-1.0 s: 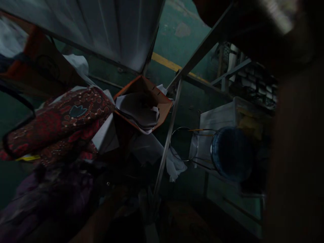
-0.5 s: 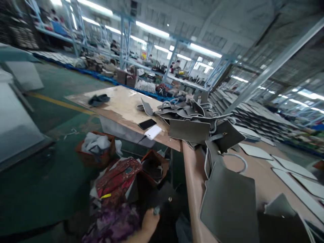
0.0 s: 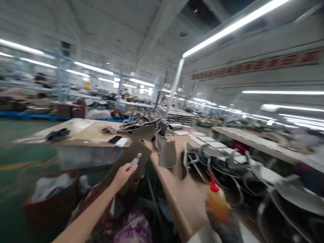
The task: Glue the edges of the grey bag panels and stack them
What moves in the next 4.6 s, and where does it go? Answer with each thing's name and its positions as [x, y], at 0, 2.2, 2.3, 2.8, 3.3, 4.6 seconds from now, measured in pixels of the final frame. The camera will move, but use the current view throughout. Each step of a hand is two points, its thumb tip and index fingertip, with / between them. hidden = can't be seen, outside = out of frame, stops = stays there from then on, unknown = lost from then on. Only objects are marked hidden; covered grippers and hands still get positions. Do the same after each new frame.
glue bottle with red nozzle: [217, 201] outside outside outside outside outside
grey bag panel with handle: [129, 165] [210, 213] [207, 199] [221, 186] [206, 196] [208, 211]
left hand: [138, 165]/[137, 169] [209, 196]/[211, 196] [212, 188]/[213, 190] [237, 208]/[233, 213] [222, 207]/[221, 203] [239, 237]/[235, 225]
right hand: [211, 193]/[205, 189] outside outside outside outside outside

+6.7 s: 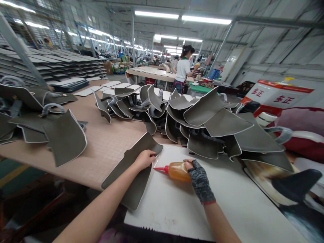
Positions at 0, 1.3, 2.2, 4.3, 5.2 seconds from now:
glue bottle with red nozzle: [178, 171] [201, 171] [193, 172] hidden hidden
grey bag panel with handle: [133, 169] [132, 170] [143, 172] [131, 142] [124, 109]
grey bag panel with handle: [65, 138] [65, 138] [65, 138] [65, 138] [88, 146]
left hand: [156, 158]/[157, 154] [155, 164]/[158, 162] [149, 160]/[155, 147] [108, 151]/[113, 150] [89, 163]/[97, 152]
right hand: [188, 163]/[185, 162] [203, 175]/[195, 167] [201, 174]/[194, 169] unknown

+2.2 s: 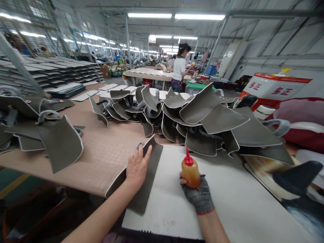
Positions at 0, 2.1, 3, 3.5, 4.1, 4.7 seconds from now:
grey bag panel with handle: [142, 174] [127, 144] [119, 111] stops
grey bag panel with handle: [62, 144] [62, 144] [86, 150] [118, 161] [114, 157] [122, 163]
left hand: [146, 161]/[151, 148] [102, 155]/[108, 153] [85, 168]/[92, 157] [122, 194]/[129, 182] [123, 160]/[126, 160] unknown

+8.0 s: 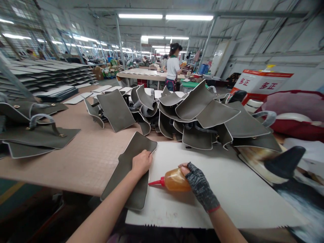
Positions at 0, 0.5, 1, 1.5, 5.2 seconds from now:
glue bottle with red nozzle: [176, 180] [183, 178] [188, 165] [188, 167] [186, 168]
grey bag panel with handle: [130, 171] [130, 171] [129, 171] [132, 172] [115, 124]
grey bag panel with handle: [40, 136] [40, 136] [40, 136] [40, 136] [132, 161]
left hand: [152, 154]/[151, 156] [152, 154]/[151, 156] [151, 163]/[156, 159] [131, 159]/[123, 142] [146, 171]/[145, 165]
right hand: [182, 167]/[180, 169] [189, 166]/[186, 167] [197, 165]/[190, 163] [195, 165]/[190, 163] [193, 164]/[184, 162]

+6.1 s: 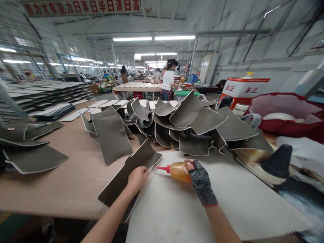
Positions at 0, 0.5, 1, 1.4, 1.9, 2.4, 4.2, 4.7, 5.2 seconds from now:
glue bottle with red nozzle: [180, 171] [178, 168] [177, 171] [173, 183] [169, 196] [172, 199] hidden hidden hidden
grey bag panel with handle: [130, 177] [130, 177] [131, 177] [131, 176] [132, 175] [132, 175] [122, 130] stops
grey bag panel with handle: [36, 159] [36, 159] [36, 159] [36, 159] [36, 159] [36, 159] [36, 159] [37, 168] [117, 184]
left hand: [148, 172]/[148, 175] [149, 173]/[149, 176] [149, 172]/[148, 176] [149, 173]/[149, 176] [150, 173]/[149, 176] [150, 173]/[149, 176] [82, 146]/[72, 138] [21, 171]/[26, 169] [84, 195]/[88, 184]
right hand: [189, 162]/[186, 161] [185, 160]/[184, 158] [185, 162]/[183, 161] [181, 170]/[179, 171] [177, 180]/[174, 182] [179, 181]/[175, 185] unknown

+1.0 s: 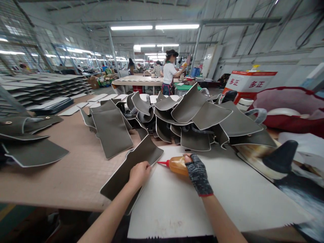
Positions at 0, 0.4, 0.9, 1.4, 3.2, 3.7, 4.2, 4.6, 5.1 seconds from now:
glue bottle with red nozzle: [179, 165] [174, 177] [171, 190] [174, 193] hidden hidden hidden [186, 174] [185, 174]
grey bag panel with handle: [132, 171] [132, 170] [132, 169] [133, 170] [122, 124] stops
grey bag panel with handle: [36, 153] [36, 153] [36, 153] [36, 153] [36, 153] [38, 162] [119, 178] [118, 174] [119, 171]
left hand: [150, 167]/[149, 170] [150, 167]/[149, 171] [150, 167]/[150, 170] [151, 167]/[150, 171] [81, 140]/[70, 133] [19, 165]/[25, 163] [85, 189]/[89, 178] [141, 177]/[138, 174] [136, 173]/[138, 175]
right hand: [187, 157]/[184, 156] [183, 165]/[180, 166] [178, 175]/[175, 177] [180, 176]/[177, 179] unknown

